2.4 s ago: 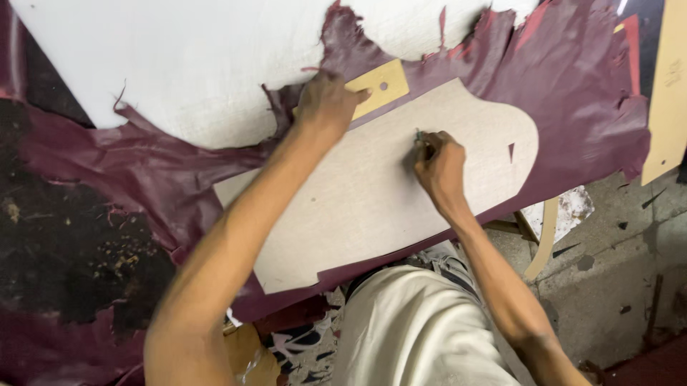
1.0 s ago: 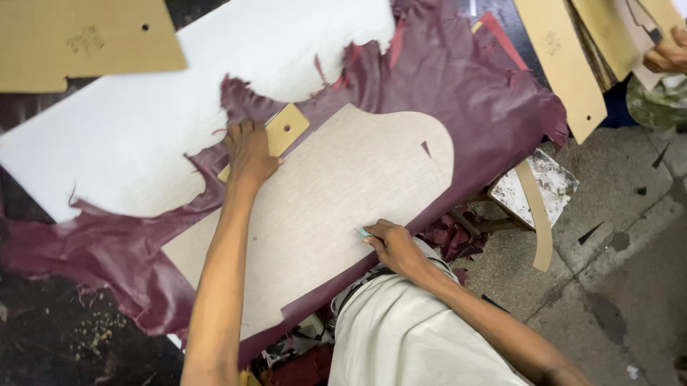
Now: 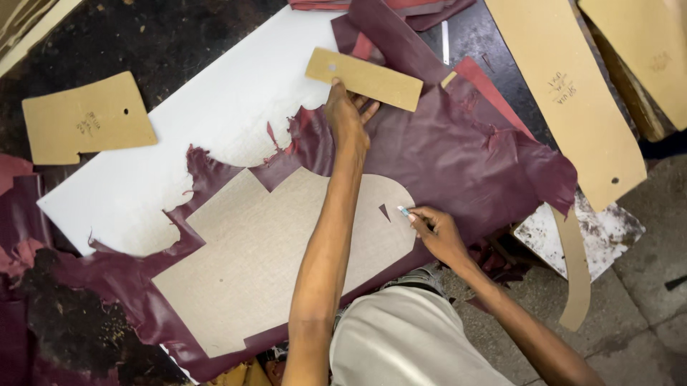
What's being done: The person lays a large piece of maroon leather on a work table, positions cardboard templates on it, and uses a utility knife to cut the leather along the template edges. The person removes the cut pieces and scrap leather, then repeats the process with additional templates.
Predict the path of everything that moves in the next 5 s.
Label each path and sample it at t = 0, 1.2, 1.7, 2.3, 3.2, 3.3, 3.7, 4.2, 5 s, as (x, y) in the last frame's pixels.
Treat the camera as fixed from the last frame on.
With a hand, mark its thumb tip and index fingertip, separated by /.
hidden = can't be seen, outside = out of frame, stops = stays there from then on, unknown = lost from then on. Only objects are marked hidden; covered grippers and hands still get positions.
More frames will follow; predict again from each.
small rectangular cardboard template: (364, 79) (310, 185) (310, 185) (310, 185) (310, 185) (310, 185) (310, 185) (329, 173) (290, 221)
teal utility knife: (406, 212) (234, 311) (202, 320) (204, 258) (342, 269) (345, 273) (369, 205) (373, 174) (356, 211)
long ragged maroon leather offcut: (123, 279) (123, 279) (123, 279) (123, 279) (232, 263) (240, 263) (257, 250) (257, 249) (244, 271)
left hand: (335, 84)/(352, 79) (204, 331)/(202, 339) (198, 330)/(209, 341) (196, 323)/(196, 331) (226, 287)/(224, 286) (224, 296)/(221, 296) (304, 246)/(279, 224) (276, 264)/(255, 247) (252, 293)/(235, 285)
right hand: (411, 218)/(406, 213) (244, 314)/(236, 303) (226, 320)/(193, 317) (217, 263)/(210, 258) (331, 276)/(342, 278) (337, 282)/(347, 282) (351, 220)/(363, 210) (353, 200)/(377, 175) (335, 210)/(335, 205)

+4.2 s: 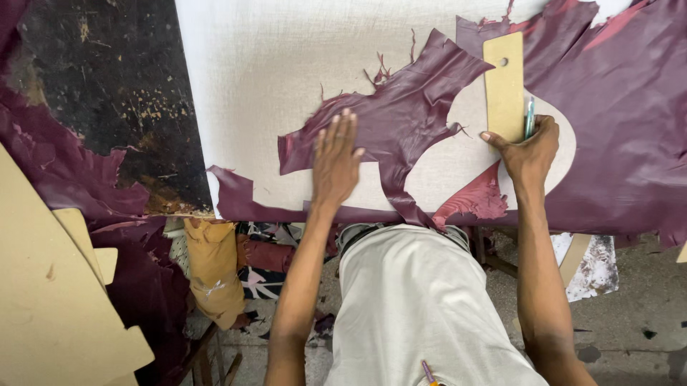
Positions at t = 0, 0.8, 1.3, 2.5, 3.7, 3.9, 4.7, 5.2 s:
small rectangular cardboard template: (505, 88) (447, 111) (367, 145) (365, 147) (373, 152) (377, 151) (380, 152) (382, 146)
teal utility knife: (529, 120) (515, 144) (435, 136) (450, 129) (370, 196) (320, 168) (385, 190) (495, 158)
long ragged maroon leather offcut: (381, 118) (363, 130) (382, 115) (402, 109) stops
left hand: (364, 147)/(354, 115) (316, 160)/(305, 142) (332, 167)/(325, 150) (388, 187)/(370, 148) (341, 144)/(400, 144) (344, 145)/(403, 141) (347, 144)/(411, 134) (364, 143)/(405, 132)
right hand: (483, 133)/(529, 123) (490, 130)/(488, 125) (412, 141)/(425, 127) (404, 147)/(390, 127) (368, 191)/(371, 176) (323, 178)/(324, 160) (341, 194)/(333, 179) (441, 170)/(423, 149)

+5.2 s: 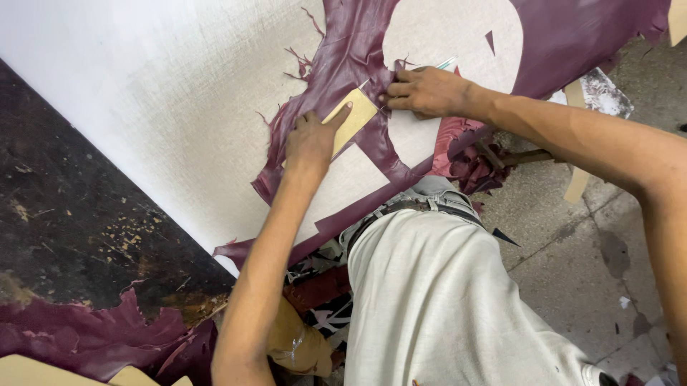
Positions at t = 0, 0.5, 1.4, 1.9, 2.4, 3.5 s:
small rectangular cardboard template: (339, 127) (357, 122) outside outside outside hidden
teal utility knife: (442, 66) (463, 93) (470, 54) outside (465, 14) (388, 132)
long ragged maroon leather offcut: (338, 75) (338, 75) (338, 75) (338, 75) (338, 75) (297, 146)
left hand: (322, 135)/(350, 100) (361, 134)/(351, 115) outside outside outside (285, 199)/(274, 189)
right hand: (404, 110)/(376, 104) (465, 102)/(460, 88) (464, 52)/(460, 41) outside (464, 26)/(464, 13) (374, 157)/(382, 133)

